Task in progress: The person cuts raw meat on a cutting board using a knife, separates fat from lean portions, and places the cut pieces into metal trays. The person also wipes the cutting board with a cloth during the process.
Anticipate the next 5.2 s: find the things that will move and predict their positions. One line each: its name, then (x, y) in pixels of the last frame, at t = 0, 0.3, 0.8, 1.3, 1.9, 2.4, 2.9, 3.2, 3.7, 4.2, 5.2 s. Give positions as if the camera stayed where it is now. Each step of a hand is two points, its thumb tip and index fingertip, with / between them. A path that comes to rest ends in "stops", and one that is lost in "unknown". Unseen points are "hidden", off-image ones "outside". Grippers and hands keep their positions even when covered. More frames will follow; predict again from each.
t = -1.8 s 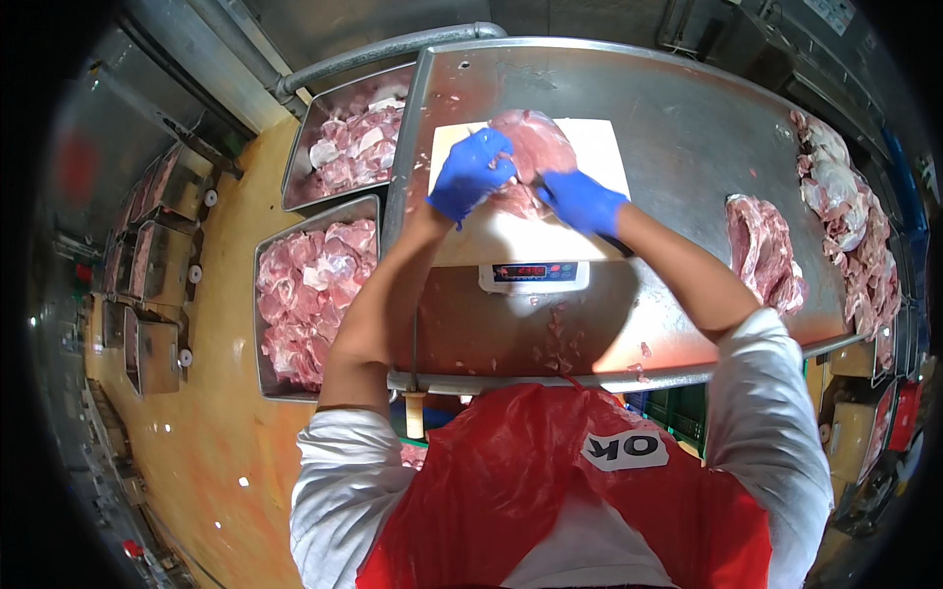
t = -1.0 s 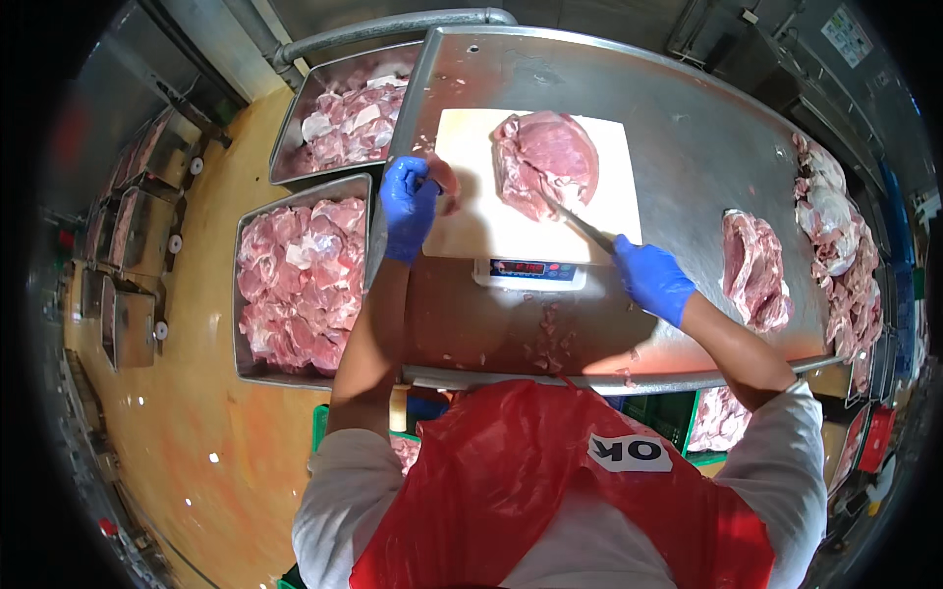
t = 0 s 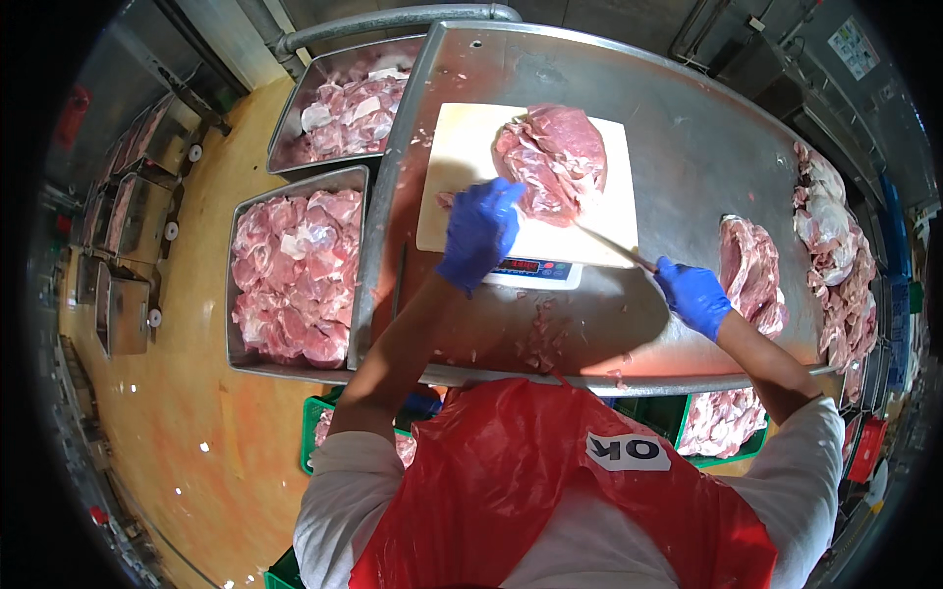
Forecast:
black-handled butcher knife: (634, 258) (595, 199) (619, 246) (638, 222) (685, 254) (600, 186) (618, 140) (614, 164) (671, 211) (557, 183) (507, 172)
small pork trimming: (446, 200) (446, 200) (446, 200) (507, 234) hidden hidden hidden hidden hidden hidden hidden
thin pork strip: hidden (527, 215) (491, 216) (509, 245) hidden hidden hidden hidden hidden hidden hidden
left hand: (523, 211)/(521, 198) (523, 231)/(526, 210) (485, 233)/(483, 217) (505, 242)/(516, 227) (411, 34)/outside (560, 121)/(563, 109) (529, 199)/(525, 149) (503, 175)/(489, 117) (525, 154)/(514, 100) (503, 197)/(506, 187) (486, 215)/(485, 209)
right hand: (664, 280)/(662, 271) (618, 231)/(618, 219) (641, 260)/(643, 254) (638, 259)/(643, 260) (674, 272)/(667, 282) (595, 188)/(583, 186) (614, 146)/(610, 154) (612, 183)/(609, 193) (662, 224)/(654, 235) (564, 213)/(571, 212) (530, 202)/(538, 194)

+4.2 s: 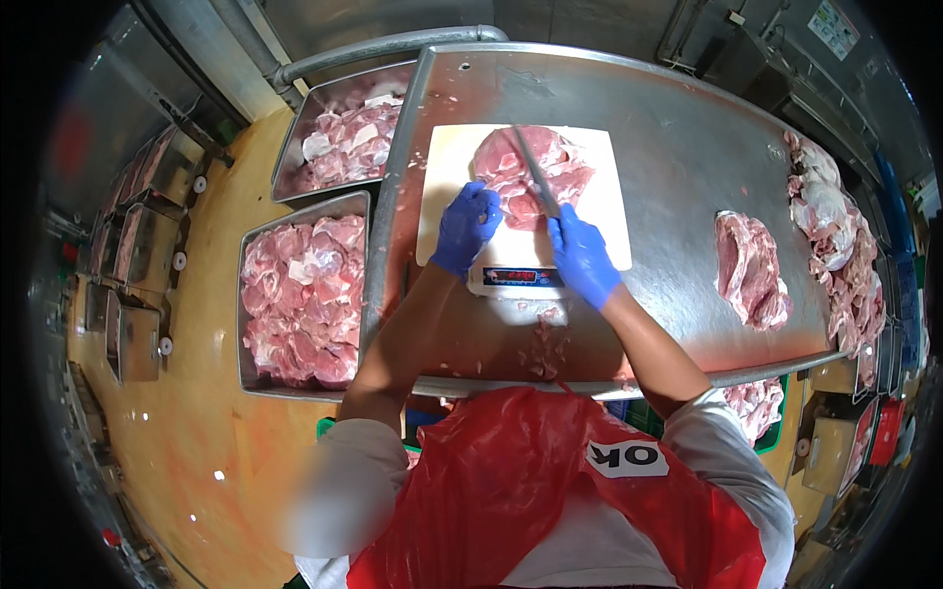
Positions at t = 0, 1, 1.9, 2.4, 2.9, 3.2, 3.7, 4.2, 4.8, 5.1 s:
black-handled butcher knife: (544, 194) (495, 188) (501, 198) (631, 288) (648, 272) (656, 268) (594, 165) (595, 176) (600, 220) (627, 235)
rounded lean pork chunk: (530, 175) (530, 169) (536, 174) (536, 174) (536, 174) (536, 174) (549, 175) (548, 171) (546, 165) (519, 158)
small pork trimming: hidden (488, 211) (501, 219) (430, 228) hidden hidden hidden hidden hidden hidden
left hand: (494, 212)/(496, 203) (479, 231)/(477, 225) (503, 228)/(500, 218) (435, 226)/(433, 226) (449, 172)/(442, 169) (463, 193)/(460, 192) (554, 190)/(533, 129) (583, 197)/(576, 156) (555, 193)/(563, 155) (490, 172)/(517, 143)
right hand: (552, 222)/(560, 220) (519, 215)/(527, 206) (525, 221)/(527, 214) (647, 308)/(652, 297) (647, 294)/(651, 296) (651, 291)/(657, 290) (601, 198)/(606, 187) (602, 206)/(607, 195) (606, 245)/(609, 240) (625, 251)/(632, 249)

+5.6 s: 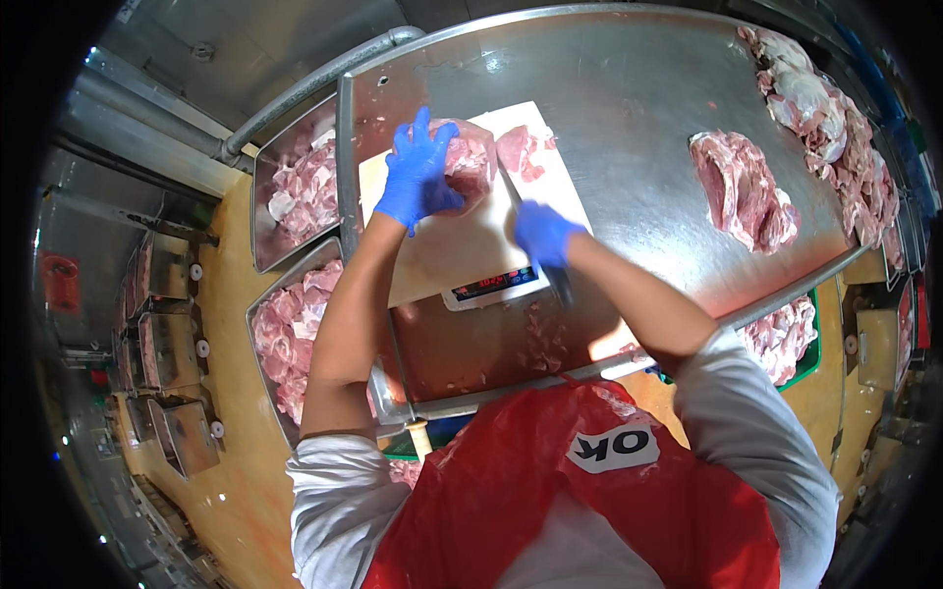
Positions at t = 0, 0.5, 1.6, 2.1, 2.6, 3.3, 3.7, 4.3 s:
black-handled butcher knife: (519, 206) (641, 216) (656, 235) (637, 196) (546, 157) (360, 315) (239, 399) (556, 298)
rounded lean pork chunk: (455, 168) (460, 199) (450, 182) (450, 182) (477, 171) (359, 342) (266, 419) hidden
pink pork offcut: (523, 152) (523, 152) (243, 210) hidden hidden hidden hidden hidden
left hand: (455, 189)/(458, 124) (478, 194)/(506, 154) (228, 199)/(207, 188) (391, 174)/(379, 167) (428, 185)/(428, 166) (337, 360)/(333, 324) (266, 432)/(260, 437) (328, 373)/(323, 363)
right hand: (530, 242)/(533, 241) (635, 230)/(639, 242) (652, 247)/(650, 257) (633, 199)/(629, 208) (509, 119)/(494, 122) (369, 335)/(353, 306) (261, 401)/(255, 398) (558, 320)/(551, 321)

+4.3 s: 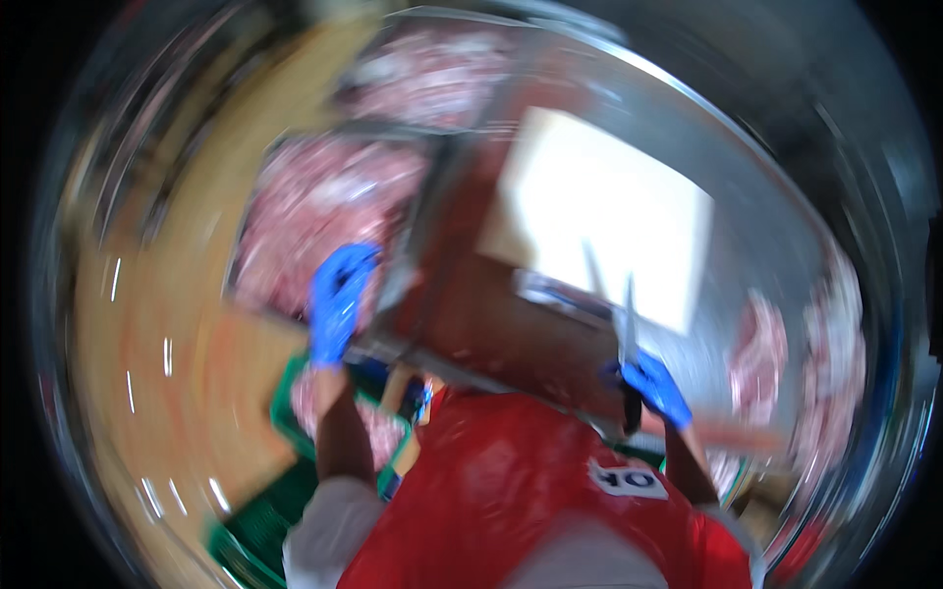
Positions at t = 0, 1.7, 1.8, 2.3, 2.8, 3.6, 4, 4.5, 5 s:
black-handled butcher knife: (629, 348) (741, 377) (737, 368) (722, 354) (706, 303) (703, 340) (697, 325) (711, 363) (708, 336)
broad marbled pork slab: (757, 358) (731, 329) (736, 331) (740, 333) (740, 330) (728, 327) (728, 328) (734, 330) (736, 331)
white fatty pork flap: hidden (659, 318) (670, 311) (679, 303) (674, 300) (669, 310) (669, 312) (681, 315) (663, 319)
left hand: (364, 270)/(366, 256) (707, 323)/(712, 292) (716, 322)/(726, 302) (719, 330)/(726, 315) (712, 318)/(708, 315) (701, 286)/(698, 283) (701, 287)/(695, 287) (681, 297)/(676, 298) (680, 325)/(675, 311)
right hand: (622, 365)/(608, 361) (732, 397)/(732, 398) (731, 383)/(732, 381) (716, 368)/(717, 368) (700, 332)/(705, 327) (694, 351)/(698, 348) (696, 335)/(699, 329) (717, 387)/(717, 379) (717, 354)/(718, 348)

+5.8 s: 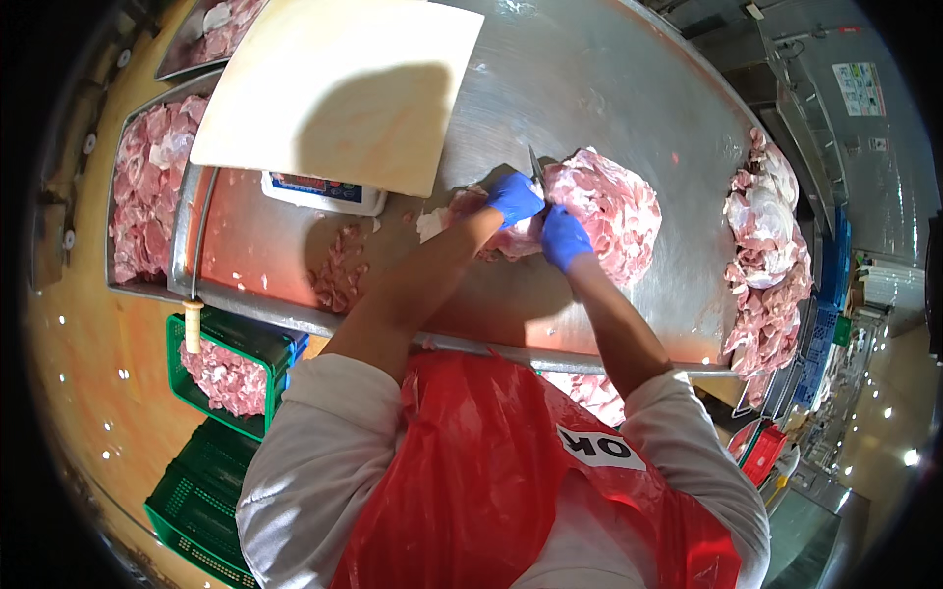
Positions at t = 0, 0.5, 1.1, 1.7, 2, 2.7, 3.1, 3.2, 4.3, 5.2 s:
black-handled butcher knife: (541, 188) (571, 254) (600, 324) (643, 448) (630, 460) (651, 412) (627, 332) (610, 303) (557, 218) (534, 274)
broad marbled pork slab: (604, 214) (604, 214) (604, 214) (604, 214) (604, 214) (590, 224) (569, 239) (559, 236) (546, 237) (562, 245)
white fatty pork flap: (498, 228) (480, 229) (577, 285) (749, 451) (679, 445) hidden hidden hidden hidden hidden
left hand: (540, 196)/(530, 195) (550, 237)/(545, 227) (569, 299)/(583, 276) (744, 448)/(759, 444) (695, 438)/(702, 423) (588, 285)/(594, 277) (514, 242)/(527, 211) (516, 216)/(508, 184) (523, 212)/(515, 202) (520, 229)/(519, 212)
right hand: (548, 225)/(558, 217) (562, 252)/(564, 245) (595, 350)/(596, 348) (639, 448)/(636, 434) (631, 460)/(629, 452) (647, 410)/(643, 404) (622, 337)/(614, 335) (603, 311)/(598, 308) (550, 241)/(561, 233) (530, 302)/(536, 295)

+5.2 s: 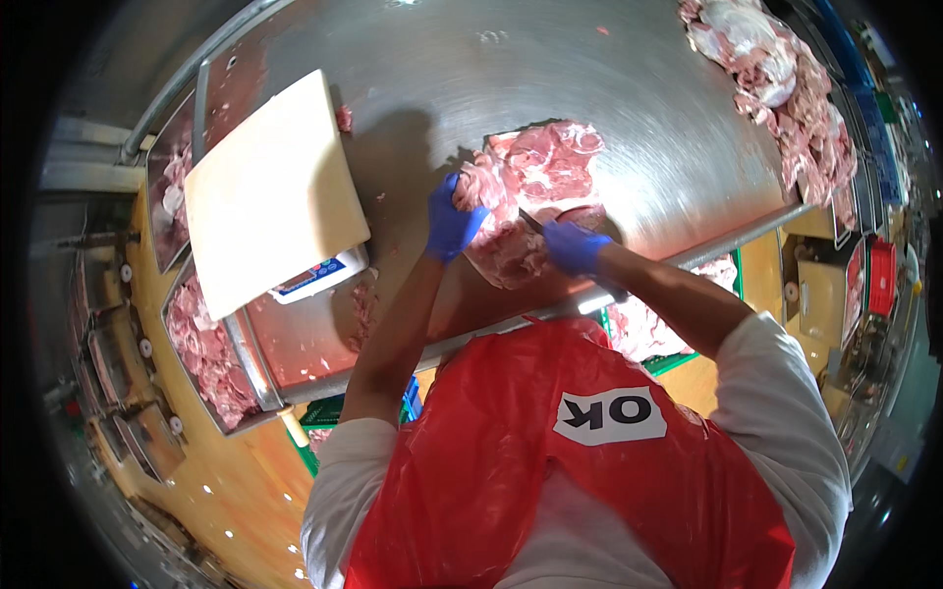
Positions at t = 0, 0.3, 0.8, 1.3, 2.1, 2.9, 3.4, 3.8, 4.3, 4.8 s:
black-handled butcher knife: (536, 227) (553, 258) (593, 273) (534, 232) (477, 255) (563, 277) (555, 258) (515, 275) (423, 238) (230, 166)
broad marbled pork slab: (536, 188) (540, 193) (548, 173) stops
ragged pork piece: (491, 206) (474, 219) (481, 246) (431, 201) (438, 251) (505, 155) (475, 261) (462, 299) (505, 292) hidden
left hand: (488, 199)/(477, 185) (466, 204)/(454, 185) (454, 252)/(443, 216) (392, 188)/(374, 163) (420, 257)/(419, 246) (501, 142)/(499, 113) (442, 231)/(450, 213) (448, 303)/(446, 270) (468, 268)/(487, 252) (121, 343)/(121, 329)
right hand: (546, 255)/(551, 245) (564, 278)/(566, 267) (606, 288)/(606, 281) (543, 261)/(550, 256) (487, 280)/(487, 274) (564, 287)/(570, 295) (565, 275)/(556, 279) (527, 293)/(513, 294) (550, 257)/(536, 253) (210, 135)/(198, 144)

